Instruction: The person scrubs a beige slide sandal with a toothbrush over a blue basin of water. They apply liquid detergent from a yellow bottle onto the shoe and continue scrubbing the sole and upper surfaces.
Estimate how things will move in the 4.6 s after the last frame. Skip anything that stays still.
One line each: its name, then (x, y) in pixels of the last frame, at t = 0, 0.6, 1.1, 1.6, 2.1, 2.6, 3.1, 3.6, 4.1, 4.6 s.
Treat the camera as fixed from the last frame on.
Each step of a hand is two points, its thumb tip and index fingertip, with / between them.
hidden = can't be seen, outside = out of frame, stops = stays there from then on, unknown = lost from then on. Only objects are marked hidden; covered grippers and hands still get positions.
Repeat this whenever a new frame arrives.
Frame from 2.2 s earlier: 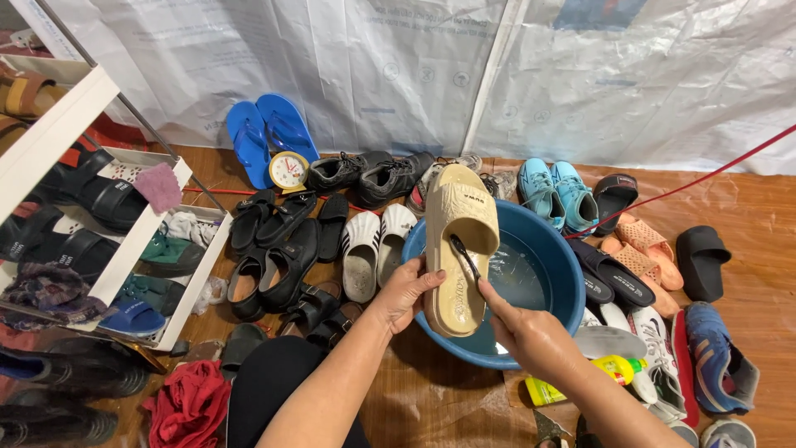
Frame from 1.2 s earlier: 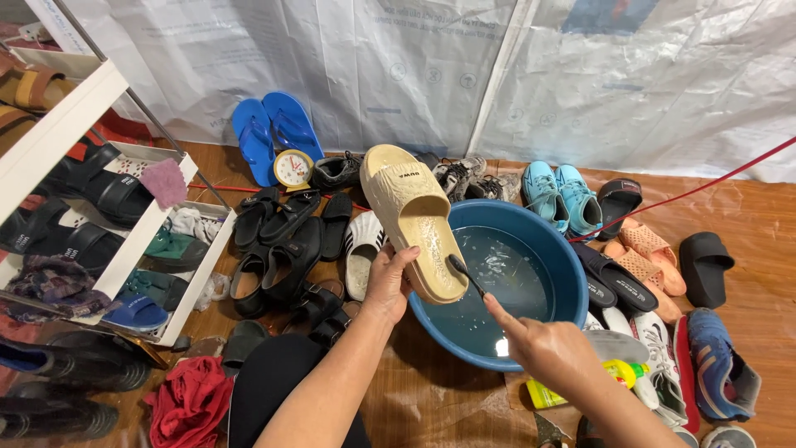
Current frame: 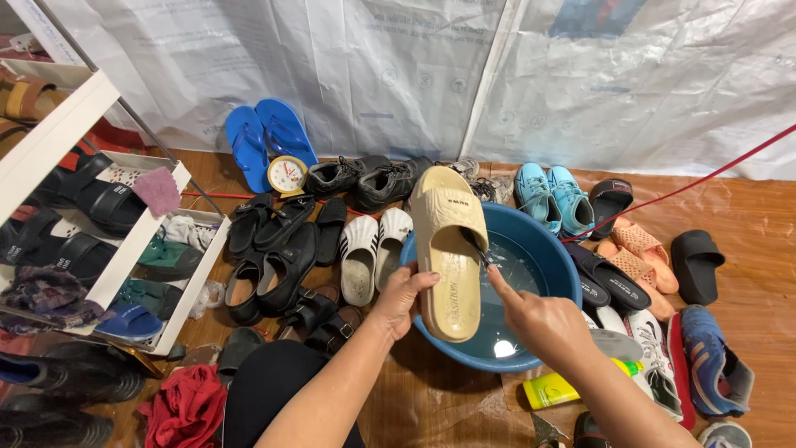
beige slide sandal: (449, 251) (438, 244) (424, 234) (416, 227) (426, 232) (431, 242) (450, 255) (438, 254) (443, 263) (456, 264)
black toothbrush: (480, 251) (452, 285) (461, 286) (470, 292) (464, 284) (461, 277) (462, 257) (464, 265) (467, 262) hidden
left hand: (437, 277)/(440, 261) (428, 263)/(430, 251) (420, 256)/(418, 243) (413, 250)/(409, 235) (419, 253)/(419, 244) (431, 271)/(428, 248) (455, 289)/(443, 266) (450, 287)/(429, 267) (454, 295)/(433, 280) (465, 304)/(448, 277)
right hand: (516, 308)/(490, 273) (491, 345)/(470, 305) (505, 349)/(479, 309) (516, 350)/(490, 308) (510, 344)/(487, 303) (508, 329)/(483, 292) (495, 306)/(473, 268) (495, 321)/(475, 283) (485, 308)/(473, 272) (471, 287)/(467, 266)

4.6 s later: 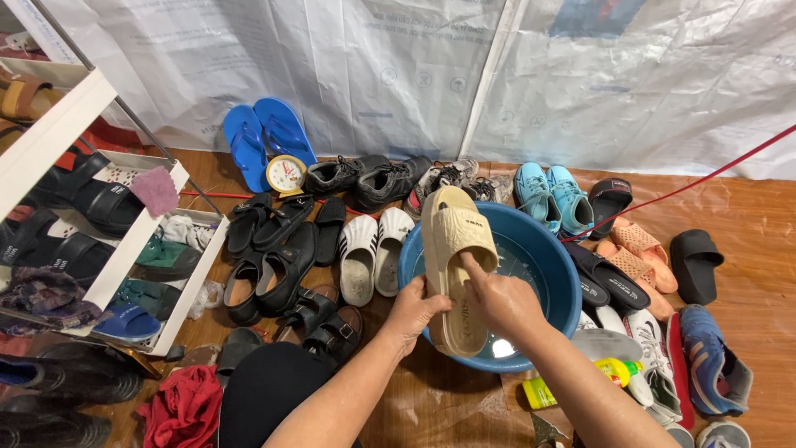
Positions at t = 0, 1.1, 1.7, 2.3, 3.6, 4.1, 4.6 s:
beige slide sandal: (455, 263) (451, 258) (445, 251) (412, 234) (450, 263) (449, 262) (428, 270)
black toothbrush: hidden (476, 251) (460, 253) (442, 287) (456, 278) (466, 274) (438, 277)
left hand: (464, 303)/(447, 275) (452, 291)/(438, 266) (443, 284)/(439, 265) (417, 264)/(411, 246) (441, 268)/(433, 250) (434, 293)/(425, 241) (410, 303)/(416, 251)
right hand: (470, 286)/(466, 265) (489, 296)/(477, 257) (478, 307)/(467, 269) (483, 341)/(462, 299) (487, 338)/(468, 295) (497, 346)/(481, 298) (463, 339)/(454, 303)

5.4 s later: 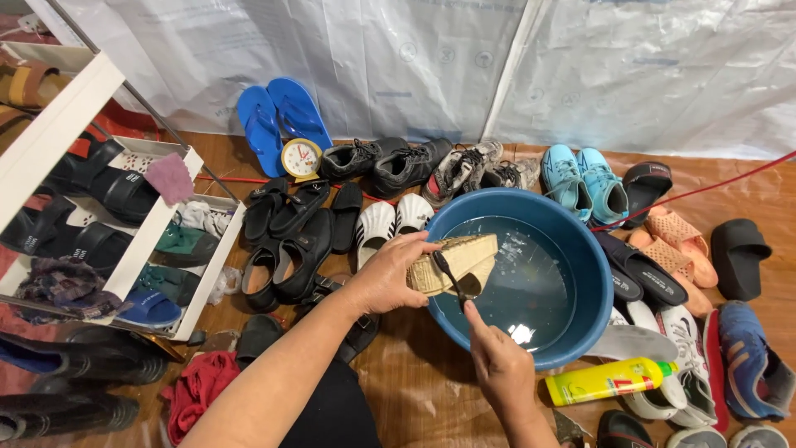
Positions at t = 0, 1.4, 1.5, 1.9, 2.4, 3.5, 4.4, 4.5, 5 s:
black toothbrush: (453, 281) (520, 262) (488, 269) (468, 273) (480, 272) (488, 271) stops
left hand: (425, 303)/(438, 247) (422, 306)/(435, 248) (423, 305)/(435, 248) (440, 299)/(437, 253) (465, 295)/(459, 246) (466, 291)/(459, 243) (466, 293)/(456, 247) (463, 295)/(454, 251) (458, 293)/(450, 250)
right hand: (478, 332)/(473, 306) (521, 316)/(524, 286) (496, 325)/(499, 291) (481, 334)/(480, 303) (493, 332)/(494, 299) (501, 334)/(498, 303) (498, 326)/(497, 294) stops

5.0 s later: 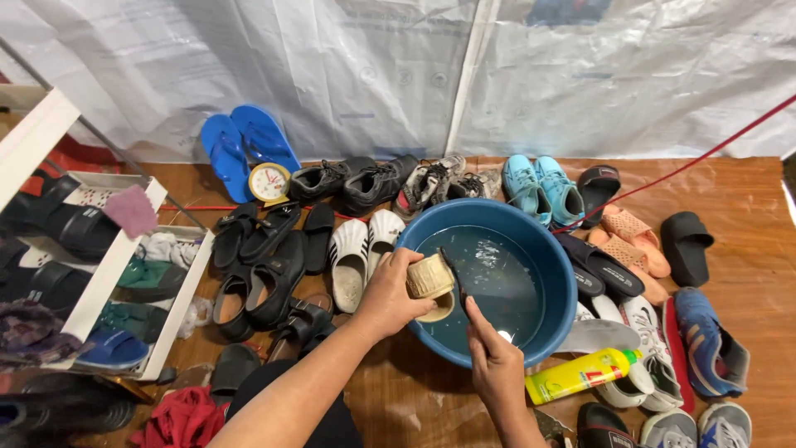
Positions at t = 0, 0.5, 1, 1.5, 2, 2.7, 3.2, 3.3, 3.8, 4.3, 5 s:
black toothbrush: (456, 277) (453, 279) (440, 282) (462, 280) (453, 273) (476, 267) (451, 267) (438, 275) (472, 274) (480, 280) (449, 277)
left hand: (428, 303)/(419, 262) (419, 302)/(417, 262) (414, 294)/(407, 256) (412, 292)/(402, 251) (416, 290)/(405, 249) (402, 301)/(400, 256) (402, 300)/(399, 255) (406, 300)/(402, 257) (415, 300)/(408, 254) (414, 297)/(402, 251) (405, 286)/(394, 249)
right hand: (468, 333)/(465, 302) (467, 333)/(466, 303) (463, 341)/(458, 310) (471, 331)/(471, 302) (470, 335)/(467, 304) (483, 320)/(483, 289) (465, 325)/(465, 294) (458, 331)/(455, 300) (481, 321)/(483, 293) (490, 321)/(490, 297) (469, 333)/(467, 302)

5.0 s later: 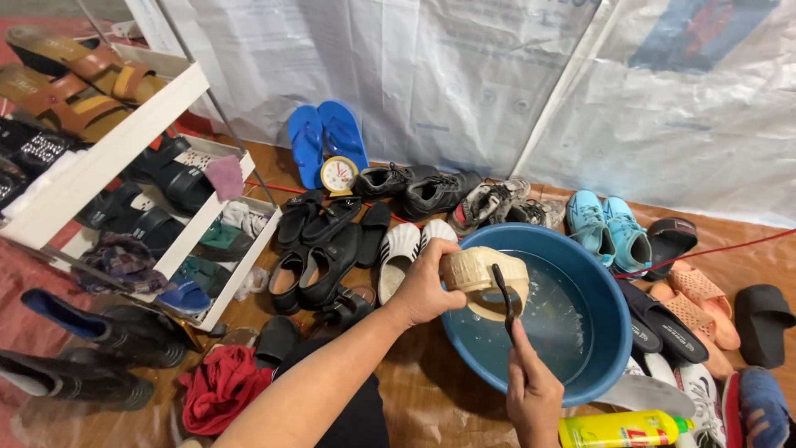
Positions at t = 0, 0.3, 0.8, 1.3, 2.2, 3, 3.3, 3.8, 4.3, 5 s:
beige slide sandal: (485, 280) (489, 283) (488, 288) (491, 294) (484, 293) (487, 296) (486, 293) (478, 285) (477, 276) (481, 283)
black toothbrush: (505, 296) (531, 297) (521, 290) (534, 296) (544, 295) (526, 296) (527, 293) (513, 295) (507, 294) (517, 297)
left hand: (462, 295)/(458, 258) (458, 296)/(456, 258) (458, 305)/(462, 265) (456, 311)/(463, 268) (459, 307)/(459, 266) (456, 311)/(465, 269) (455, 307)/(462, 267) (463, 298)/(459, 253) stops
right hand: (517, 357)/(520, 325) (533, 354)/(539, 319) (527, 352)/(530, 322) (538, 351)/(544, 321) (547, 351)/(552, 321) (530, 350)/(535, 321) (531, 351)/(539, 320) (521, 353)/(525, 323) (514, 351)/(518, 322) (522, 348)/(525, 320)

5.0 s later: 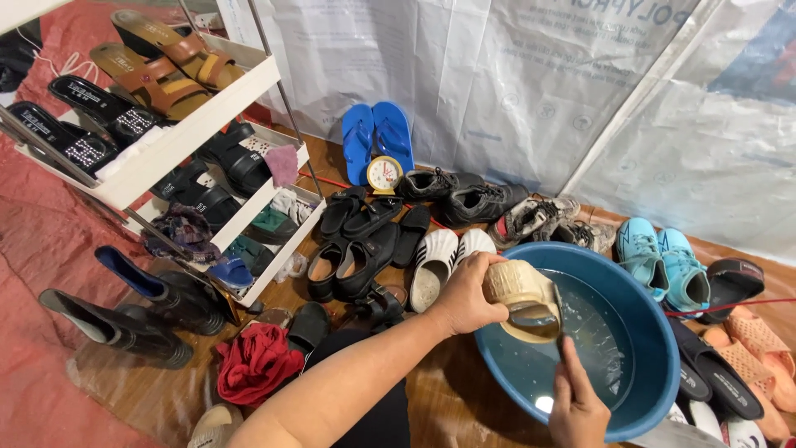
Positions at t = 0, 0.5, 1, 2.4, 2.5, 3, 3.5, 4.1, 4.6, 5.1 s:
beige slide sandal: (524, 296) (520, 298) (521, 302) (524, 307) (525, 309) (528, 310) stops
black toothbrush: (560, 316) (556, 316) (576, 316) (553, 327) (560, 337) (563, 337) (562, 332) (571, 326) (567, 327) (565, 329)
left hand: (501, 308)/(503, 263) (502, 310)/(508, 265) (500, 311)/(506, 266) (510, 319)/(516, 274) (511, 321)/(517, 277) (515, 322)/(516, 278) (519, 324)/(519, 278) (525, 327)/(523, 277) stops
right hand: (559, 370)/(566, 341) (559, 370)/(567, 341) (572, 369)/(584, 346) (558, 375)/(561, 346) (566, 382)/(568, 356) (571, 382)/(573, 358) (566, 375)/(572, 349) (576, 376)/(582, 348) (571, 376)/(580, 350) (567, 377)/(577, 351)

